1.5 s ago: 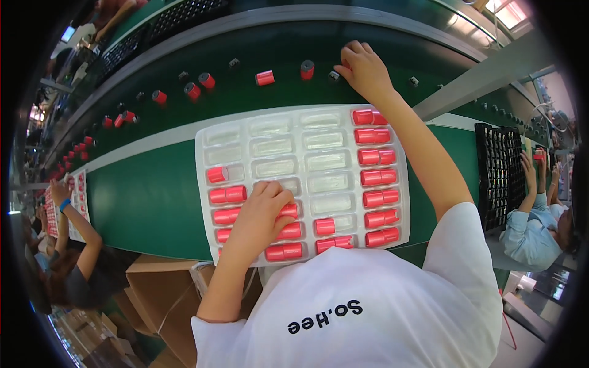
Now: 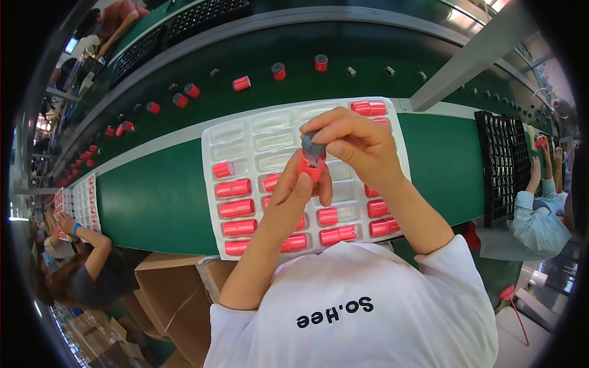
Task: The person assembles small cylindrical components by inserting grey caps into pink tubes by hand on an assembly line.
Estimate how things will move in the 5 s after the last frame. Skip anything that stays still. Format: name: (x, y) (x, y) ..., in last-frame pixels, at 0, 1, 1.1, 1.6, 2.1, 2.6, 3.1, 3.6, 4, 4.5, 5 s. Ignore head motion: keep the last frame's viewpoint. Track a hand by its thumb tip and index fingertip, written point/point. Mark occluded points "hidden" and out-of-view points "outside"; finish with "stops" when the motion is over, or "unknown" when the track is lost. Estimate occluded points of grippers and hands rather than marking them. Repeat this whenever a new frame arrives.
pink tube: (311, 167) hidden hidden hidden (297, 71) stops
grey cap: (313, 144) hidden hidden (249, 73) stops
pink tube: hidden hidden hidden (281, 194) (290, 170) (289, 169) (290, 114) (291, 68) stops
grey cap: (351, 72) (351, 72) (351, 72) (303, 97) (287, 151) (293, 157) (319, 100) (339, 58) stops
pink tube: (271, 181) (271, 181) (271, 181) (271, 181) (271, 181) (271, 181) (271, 186) (278, 168) (284, 166) (275, 163) (283, 166)
grey cap: (389, 71) (389, 71) (389, 71) (389, 71) (389, 71) (389, 71) (389, 71) (310, 96) (279, 149) (259, 138) (278, 151)
left hand: (303, 169)/(323, 166) (297, 234)/(299, 218) (296, 238)/(297, 221) (287, 203)/(290, 191) (267, 159)/(289, 151) (280, 157)/(299, 157) (275, 195)/(271, 179) (275, 171)/(285, 163) (279, 159)/(283, 145) (266, 161)/(269, 136) (282, 167)/(266, 146)
right hand: (328, 145)/(318, 137) (350, 71)/(354, 65) (341, 68)/(345, 62) (309, 97)/(305, 89) (306, 158)/(297, 149) (308, 174)/(305, 161) (347, 57)/(350, 51) (319, 97)/(315, 89) (297, 158)/(298, 144) (282, 144)/(283, 133) (298, 164)/(294, 154)

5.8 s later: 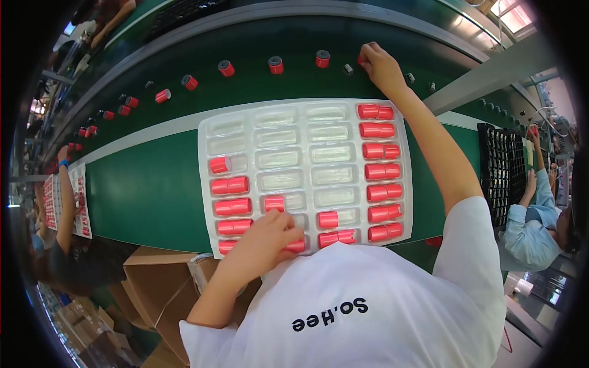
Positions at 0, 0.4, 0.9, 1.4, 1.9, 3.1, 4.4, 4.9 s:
pink tube: (362, 58) (329, 56) (228, 68) stops
grey cap: (242, 88) (224, 62) stops
pink tube: (296, 246) (295, 243) (293, 166) (285, 168) (300, 164) hidden (261, 64) (261, 64)
grey cap: (348, 69) (329, 68) (290, 135) (290, 153) (301, 150) (259, 57) stops
pink tube: (273, 203) (273, 203) hidden hidden hidden (272, 208) (295, 157) (291, 159)
grey cap: (398, 82) (398, 82) (398, 82) (398, 82) (398, 82) (320, 74) (305, 139) (299, 150)
left hand: (290, 249)/(295, 233) (288, 250)/(291, 236) (266, 161)/(293, 148) (269, 163)/(284, 147) (289, 160)/(297, 155) (277, 214)/(275, 206) (276, 156)/(279, 148) (284, 159)/(281, 152)
right hand: (360, 59)/(362, 53) (328, 69)/(330, 65) (307, 139)/(294, 122) (304, 158)/(292, 149) (312, 153)/(301, 140) (317, 79)/(318, 72) (313, 149)/(315, 139) (311, 162)/(312, 149)

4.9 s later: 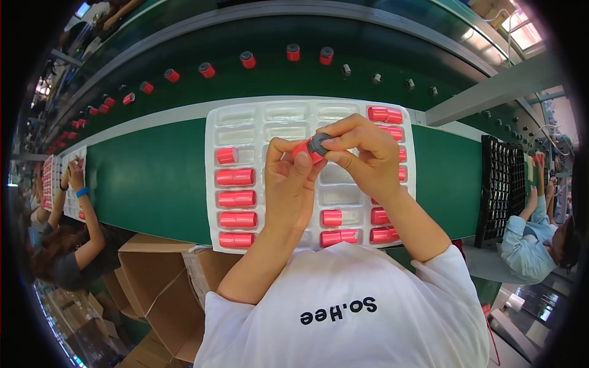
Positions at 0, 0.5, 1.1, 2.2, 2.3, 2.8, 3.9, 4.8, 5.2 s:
pink tube: (308, 152) (306, 129) hidden (342, 58) stops
grey cap: (319, 143) (306, 114) hidden (343, 51) stops
pink tube: (226, 155) (226, 155) (225, 158) (313, 145) (305, 147) (331, 122) (339, 51) stops
grey cap: (346, 70) (346, 70) (346, 70) (324, 125) (316, 129) (337, 109) (341, 44) stops
pink tube: (331, 218) (331, 218) (331, 218) (331, 218) (331, 218) (331, 218) (324, 164) (317, 163) (328, 160)
grey cap: hidden hidden hidden hidden hidden hidden (365, 129) (332, 151) (338, 150)
left hand: (300, 152)/(295, 146) (298, 122)/(299, 125) (232, 161)/(231, 150) (294, 139)/(294, 128) (295, 146)/(287, 134) (320, 139)/(305, 122) (310, 159)/(317, 149) (316, 167)/(305, 155) (325, 164)/(316, 155)
right hand: (325, 158)/(327, 145) (313, 131)/(314, 120) (325, 60)/(329, 50) (326, 141)/(329, 123) (319, 144)/(322, 131) (340, 115)/(345, 104) (373, 135)/(366, 120) (335, 163)/(335, 152) (336, 170)/(335, 156)

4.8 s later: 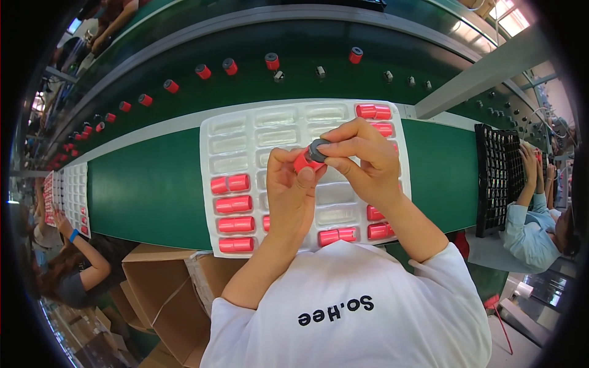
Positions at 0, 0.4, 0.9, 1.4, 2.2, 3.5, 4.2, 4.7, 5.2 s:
pink tube: (306, 163) (317, 160) (318, 154) (316, 161) (341, 76) stops
grey cap: (318, 150) (325, 149) (335, 145) (333, 154) (343, 70) stops
pink tube: (365, 111) (365, 111) (365, 111) (365, 111) (365, 111) (356, 124) (357, 138) (364, 80) (364, 80)
grey cap: (388, 76) (388, 76) (388, 76) (388, 76) (388, 76) (379, 121) (359, 128) (367, 74) (367, 74)
left hand: (307, 167)/(297, 156) (316, 164)/(308, 156) (324, 165)/(306, 149) (332, 175)/(310, 156) (349, 195)/(349, 181) (333, 114)/(349, 111) (340, 127)/(344, 129) (377, 168)/(378, 150) (368, 139)/(367, 120)
right hand: (325, 162)/(324, 151) (328, 169)/(325, 155) (336, 161)/(334, 134) (336, 167)/(336, 144) (353, 75)/(355, 57) (376, 133)/(385, 122) (355, 146)/(361, 133) (355, 77)/(360, 70) (385, 77)/(382, 70)

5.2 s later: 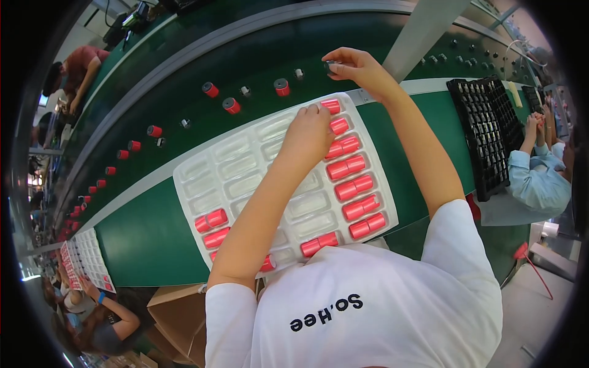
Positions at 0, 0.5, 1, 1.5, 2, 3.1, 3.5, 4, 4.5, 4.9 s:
pink tube: (326, 126) (334, 118) (318, 128) (314, 141) (300, 82) (253, 96) stops
grey cap: (330, 66) (340, 88) (333, 105) (318, 126) (302, 75) (250, 91) stops
pink tube: (340, 126) hidden hidden hidden hidden (285, 125) (282, 134) (293, 131) (311, 73) (311, 73)
grey cap: hidden hidden hidden hidden hidden (300, 98) (291, 117) (299, 118) (311, 66) (311, 66)
pink tube: (334, 150) (334, 150) hidden hidden hidden hidden hidden hidden hidden (334, 132)
left hand: (331, 136)/(325, 118) (334, 123)/(331, 115) (302, 126)/(321, 125) (295, 133)/(317, 131) (338, 149)/(338, 133) (265, 126)/(280, 112) (277, 138)/(272, 122) (302, 136)/(286, 124) (343, 156)/(341, 138) (335, 145)/(325, 127)
right hand: (327, 67)/(324, 60) (343, 94)/(338, 80) (337, 115)/(338, 103) (324, 144)/(325, 129) (309, 81)/(308, 69) (305, 110)/(314, 91) (302, 129)/(304, 115) (304, 130)/(307, 116) (333, 66)/(336, 55) (339, 65)/(339, 58)

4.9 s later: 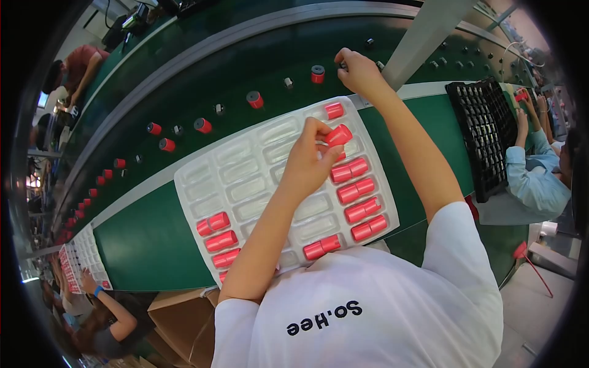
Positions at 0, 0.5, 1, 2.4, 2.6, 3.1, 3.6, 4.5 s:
pink tube: (338, 136) (311, 145) (308, 155) (314, 83) stops
grey cap: (341, 64) (308, 121) (307, 137) (314, 76) stops
pink tube: (352, 147) (352, 147) hidden (338, 154) (322, 146) (303, 137) (310, 147) (305, 79)
grey cap: hidden hidden hidden hidden (333, 73) (319, 122) (318, 134) (303, 73)
left hand: (338, 149)/(328, 131) (293, 144)/(313, 132) (286, 151)/(311, 138) (336, 157)/(336, 143) (319, 140)/(318, 128) (279, 130)/(301, 124) (284, 136)/(303, 136) (345, 181)/(352, 159)
right hand: (341, 69)/(341, 61) (317, 122)/(319, 110) (315, 146)/(311, 142) (340, 72)/(341, 65) (331, 80)/(330, 71) (329, 133)/(329, 118) (327, 149)/(326, 139) (299, 49)/(300, 42)

